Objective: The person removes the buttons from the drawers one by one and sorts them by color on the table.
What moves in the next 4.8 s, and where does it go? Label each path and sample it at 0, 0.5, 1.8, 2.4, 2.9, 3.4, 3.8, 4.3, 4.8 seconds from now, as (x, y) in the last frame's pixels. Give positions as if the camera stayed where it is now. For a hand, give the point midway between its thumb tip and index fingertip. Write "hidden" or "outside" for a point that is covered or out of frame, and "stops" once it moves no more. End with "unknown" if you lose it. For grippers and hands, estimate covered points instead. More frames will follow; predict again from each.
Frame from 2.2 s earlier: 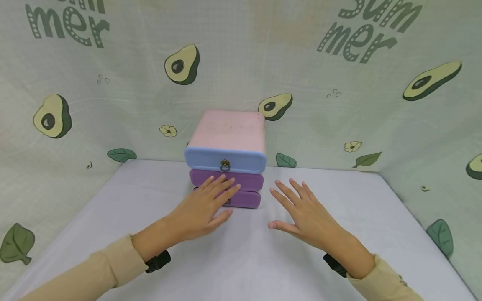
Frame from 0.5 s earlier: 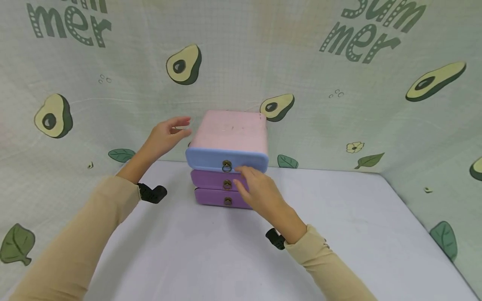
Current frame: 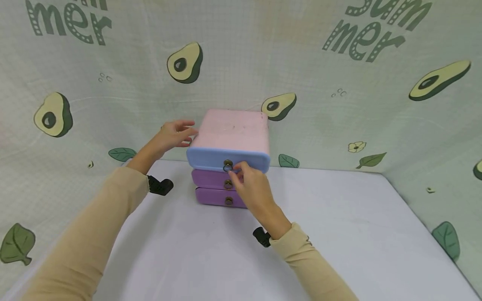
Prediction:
light blue drawer with ring pull: (228, 160) (228, 160) (229, 160) (228, 160) (228, 160) (229, 161) (227, 167) (226, 177) (224, 182)
right hand: (232, 173) (233, 170) (233, 171) (231, 171) (229, 173) (229, 176) (226, 185) (224, 198) (223, 209)

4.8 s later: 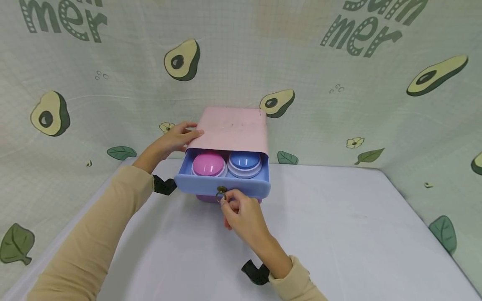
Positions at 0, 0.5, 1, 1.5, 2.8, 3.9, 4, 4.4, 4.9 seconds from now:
blue dome button with white base: (245, 164) (245, 164) (245, 164) (245, 164) (245, 164) (235, 171) stops
right hand: (222, 206) (220, 212) (219, 214) (224, 213) (248, 169) (232, 168) (232, 168) (234, 170) (234, 175)

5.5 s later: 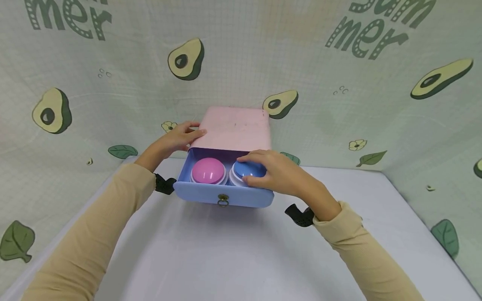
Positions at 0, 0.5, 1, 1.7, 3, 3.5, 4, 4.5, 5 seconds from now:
blue dome button with white base: (247, 172) (256, 163) (277, 159) (298, 173) (288, 194) stops
right hand: (242, 171) (250, 160) (276, 155) (298, 171) (288, 193) (287, 194) (289, 191) (288, 179) (277, 171)

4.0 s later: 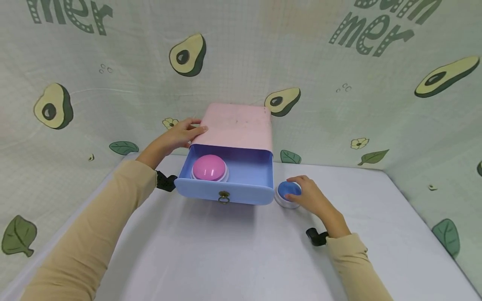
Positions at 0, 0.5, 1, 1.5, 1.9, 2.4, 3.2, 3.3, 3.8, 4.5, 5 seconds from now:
pink dome button with white base: (209, 169) (209, 169) (209, 169) (209, 169) (209, 169) (209, 169) (209, 169) (209, 170) (210, 170) (219, 164) (235, 158)
right hand: (290, 189) (290, 177) (279, 169) (248, 169) (227, 169) (213, 168) (204, 171) (205, 171) (205, 171) (214, 162) (230, 155)

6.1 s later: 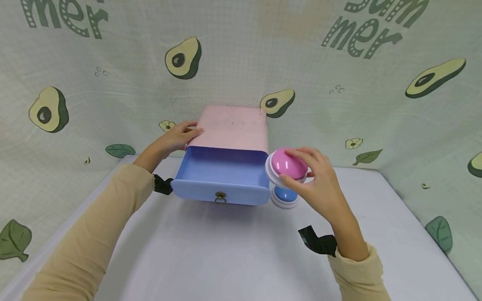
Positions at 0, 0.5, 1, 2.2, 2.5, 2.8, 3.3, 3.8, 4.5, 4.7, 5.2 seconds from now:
pink dome button with white base: (287, 167) (301, 175) (311, 179) (324, 183) (324, 185) (323, 189) (320, 192) (315, 196) stops
right hand: (287, 165) (302, 173) (313, 177) (326, 180) (328, 182) (327, 185) (324, 189) (325, 192) (318, 195) (320, 195) (321, 190)

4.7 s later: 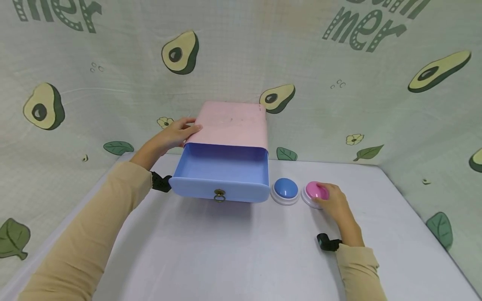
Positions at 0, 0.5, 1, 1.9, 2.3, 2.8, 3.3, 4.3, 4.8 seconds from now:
light blue drawer with ring pull: (221, 181) (221, 181) (221, 181) (221, 181) (221, 181) (220, 181) (220, 181) (223, 167) (225, 159)
right hand: (320, 192) (321, 187) (309, 177) (240, 210) (224, 208) (223, 204) (225, 205) (226, 184) (228, 173)

